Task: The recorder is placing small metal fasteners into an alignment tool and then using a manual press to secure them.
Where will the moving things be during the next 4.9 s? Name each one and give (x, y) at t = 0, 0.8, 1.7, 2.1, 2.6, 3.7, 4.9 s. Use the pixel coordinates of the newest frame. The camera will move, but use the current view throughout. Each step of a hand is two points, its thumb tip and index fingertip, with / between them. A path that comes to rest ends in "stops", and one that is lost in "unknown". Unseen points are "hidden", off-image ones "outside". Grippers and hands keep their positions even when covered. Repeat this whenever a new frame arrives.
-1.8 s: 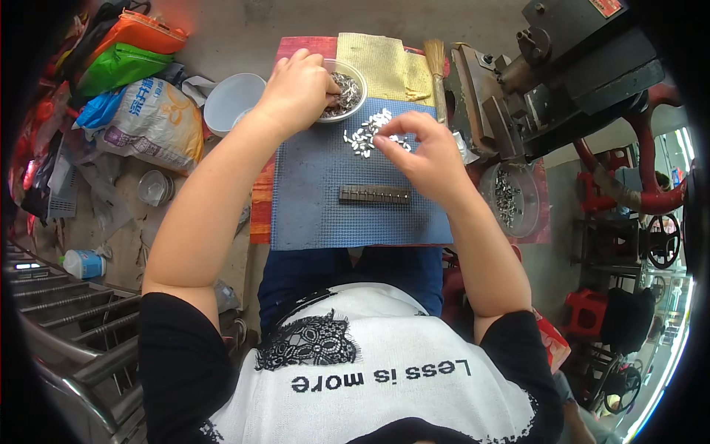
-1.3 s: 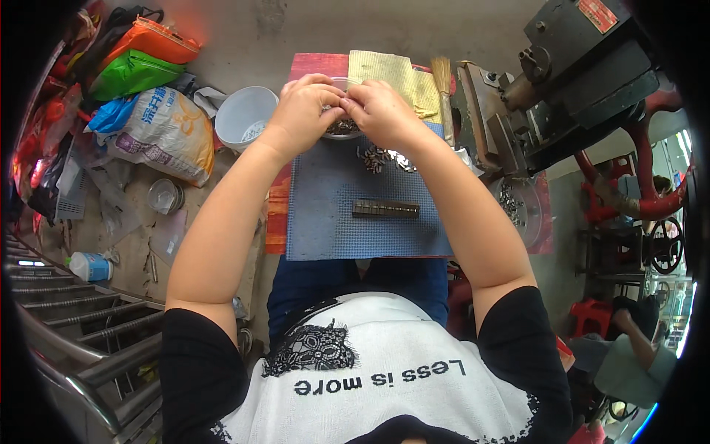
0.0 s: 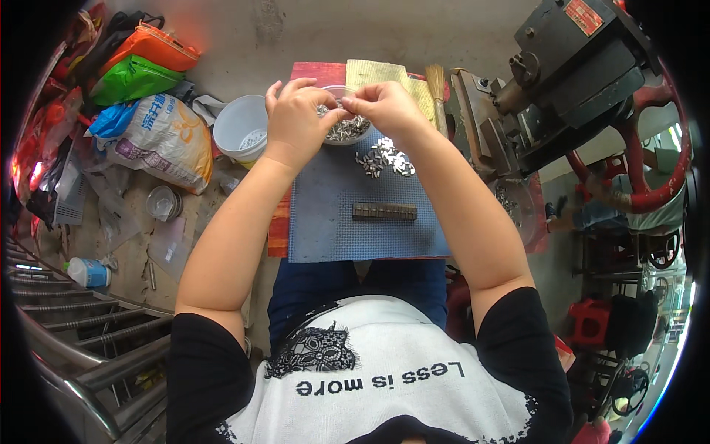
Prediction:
slotted metal alignment bar: (384, 212) (355, 204) (368, 208) (372, 208) (375, 208) (382, 210) (366, 209)
left hand: (346, 113)/(333, 109) (360, 216)/(344, 201) (360, 216)/(348, 205) stops
right hand: (341, 102)/(346, 107) (353, 199)/(360, 194) (376, 204)/(382, 200) (382, 206)/(386, 199) (390, 206)/(391, 199) (408, 206)/(412, 202) (365, 203)/(368, 198)

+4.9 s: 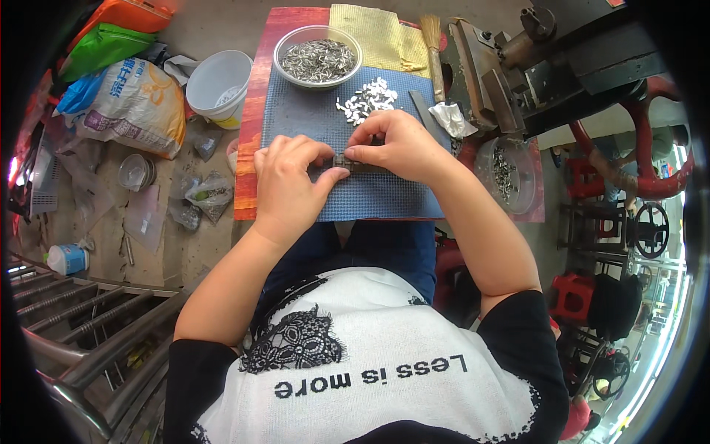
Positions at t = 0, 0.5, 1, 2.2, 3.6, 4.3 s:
slotted metal alignment bar: (348, 163) (362, 165) (360, 164) (366, 171) (497, 100) (498, 96)
flat gray metal cover strip: (423, 115) (423, 115) (423, 115) (369, 162) (503, 96) (506, 94)
left hand: (342, 173)/(328, 162) (340, 173)/(327, 161) (341, 173)/(327, 162) (338, 160)/(332, 156) (504, 137)/(486, 52) (501, 140)/(485, 46)
right hand: (347, 157)/(351, 151) (375, 156)/(381, 153) (370, 157)/(374, 151) (392, 173)/(388, 156) (517, 98)/(517, 100) (611, 154)/(624, 180)

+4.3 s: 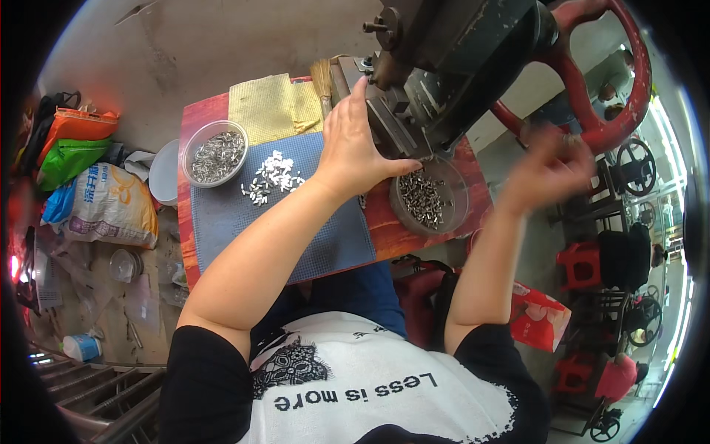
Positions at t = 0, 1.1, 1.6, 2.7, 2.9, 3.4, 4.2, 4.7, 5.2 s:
slotted metal alignment bar: (390, 122) (391, 120) (391, 122) (448, 167) (455, 172) (278, 228) (292, 227) (287, 229) (282, 238)
flat gray metal cover strip: (394, 118) (395, 115) (394, 117) (343, 178) (335, 189) (302, 185) stops
left hand: (410, 164)/(360, 77) (406, 157)/(355, 73) (408, 167)/(352, 75) (354, 198)/(331, 125) (336, 212)/(320, 155) (258, 206)/(255, 194) (269, 197)/(272, 194) (256, 212)/(255, 208) (258, 238)/(257, 231)
right hand: (541, 126)/(570, 146) (593, 119)/(606, 120) (545, 125)/(577, 138) (447, 165)/(449, 165) (466, 156)/(443, 164) (293, 236)/(292, 217) (319, 205)/(320, 195) (327, 222)/(321, 216) (310, 242)/(306, 224)

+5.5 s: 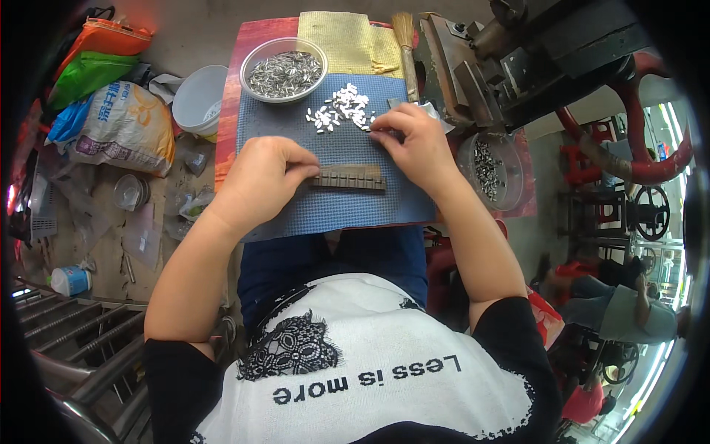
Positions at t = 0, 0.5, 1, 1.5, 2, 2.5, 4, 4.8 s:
slotted metal alignment bar: (347, 179) (347, 179) (347, 179) (347, 179) (347, 179) (347, 179) (347, 179) (331, 176)
left hand: (309, 171)/(312, 164) (317, 130)/(315, 122) (319, 166)/(316, 162) (318, 176)/(321, 165) (324, 129)/(321, 125) (321, 134)/(320, 128) (332, 184)/(332, 168) (326, 185)/(324, 164)
right hand: (375, 138)/(377, 126) (380, 151)/(379, 144) (378, 180)/(375, 171) (369, 129)/(372, 120) (368, 180)/(370, 173) (357, 140)/(358, 134) (348, 134)/(351, 132) (354, 176)/(354, 167)

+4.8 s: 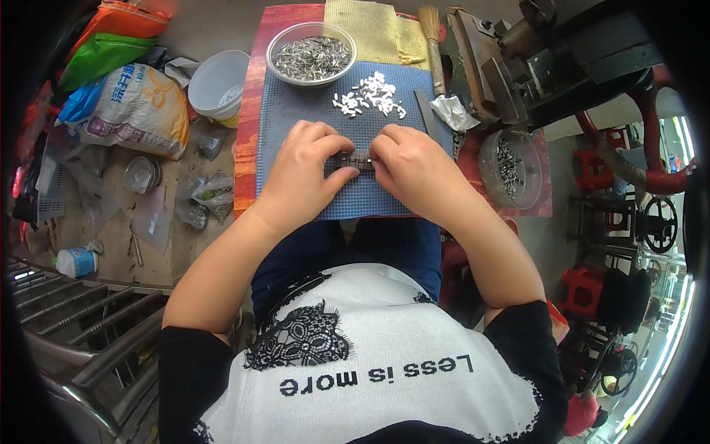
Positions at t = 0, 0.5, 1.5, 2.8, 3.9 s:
slotted metal alignment bar: (357, 162) (363, 160) (372, 164) (372, 164) (350, 160)
left hand: (350, 171)/(348, 151) (346, 167)/(344, 142) (319, 64)/(319, 55) (317, 52)/(308, 49) (351, 170)/(334, 155)
right hand: (378, 164)/(379, 156) (389, 154)/(409, 144) (349, 53)/(354, 54) (314, 40)/(321, 47) (345, 152)/(353, 146)

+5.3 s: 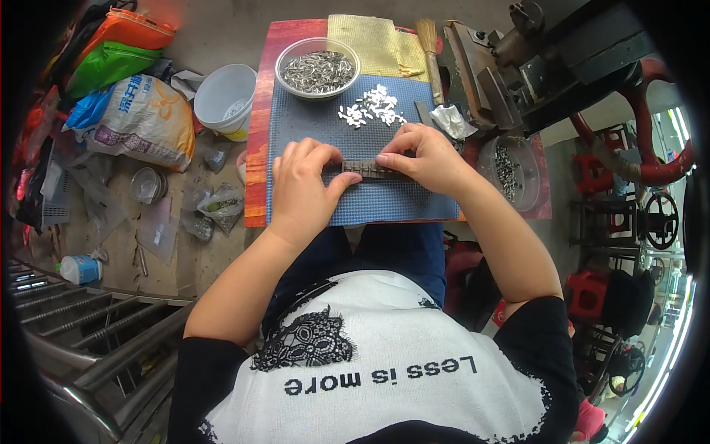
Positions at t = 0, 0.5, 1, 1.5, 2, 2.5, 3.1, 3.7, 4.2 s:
slotted metal alignment bar: (366, 170) (371, 169) (375, 170) (375, 172) (375, 174) (372, 171) (373, 179) (496, 96) (495, 99)
flat gray metal cover strip: (425, 117) (425, 117) (425, 117) (425, 117) (428, 127) (387, 159) (377, 169) (516, 92) (521, 96)
right hand: (376, 165)/(381, 160) (396, 167)/(401, 160) (405, 170)/(406, 164) (406, 157)/(411, 154) (423, 105)/(427, 104) (407, 172)/(406, 155) (393, 184)/(393, 166) (509, 104)/(518, 101) (521, 96)/(516, 101)

